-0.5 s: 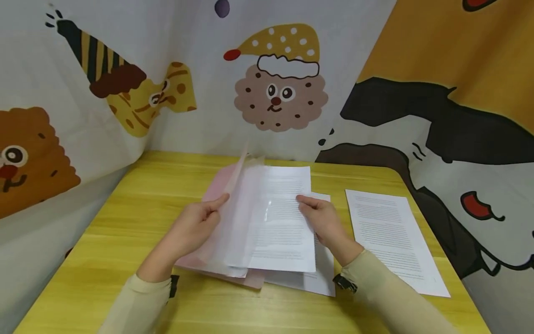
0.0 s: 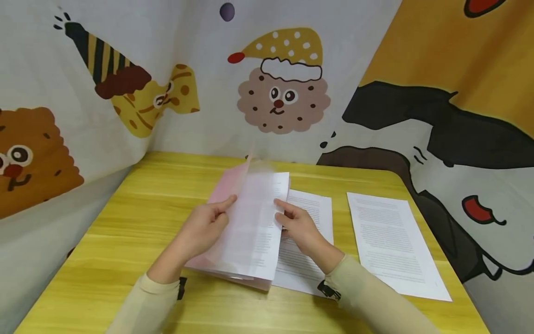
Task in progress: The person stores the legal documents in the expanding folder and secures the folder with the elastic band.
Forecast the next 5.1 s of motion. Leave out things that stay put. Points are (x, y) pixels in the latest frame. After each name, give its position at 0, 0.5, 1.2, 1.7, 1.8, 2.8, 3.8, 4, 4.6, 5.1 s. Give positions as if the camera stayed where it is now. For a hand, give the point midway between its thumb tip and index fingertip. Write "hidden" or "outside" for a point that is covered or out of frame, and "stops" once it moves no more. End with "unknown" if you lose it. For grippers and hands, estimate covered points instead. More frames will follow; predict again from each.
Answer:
printed paper document: (392, 242) (392, 242) (392, 242) (392, 242) (390, 242) (391, 248) (393, 248) (400, 264) (373, 195) (344, 225)
right hand: (276, 208) (271, 218) (372, 208) (405, 227) (404, 227) (411, 227) (425, 217) (414, 226) (403, 168) (356, 189)

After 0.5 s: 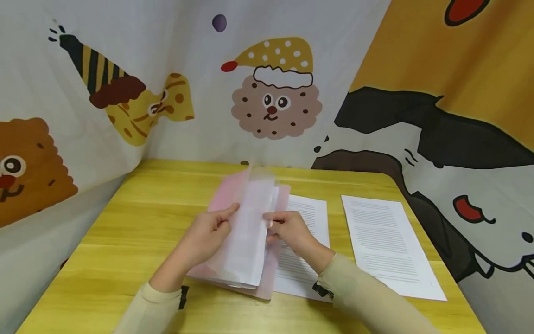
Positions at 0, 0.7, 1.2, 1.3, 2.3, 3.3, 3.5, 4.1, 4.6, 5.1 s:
printed paper document: (387, 244) (387, 244) (387, 244) (382, 242) (383, 247) (385, 247) (391, 263) (361, 195) (335, 225) (343, 248)
right hand: (266, 222) (366, 210) (399, 228) (398, 228) (405, 228) (418, 218) (407, 226) (393, 169) (349, 192) (350, 207)

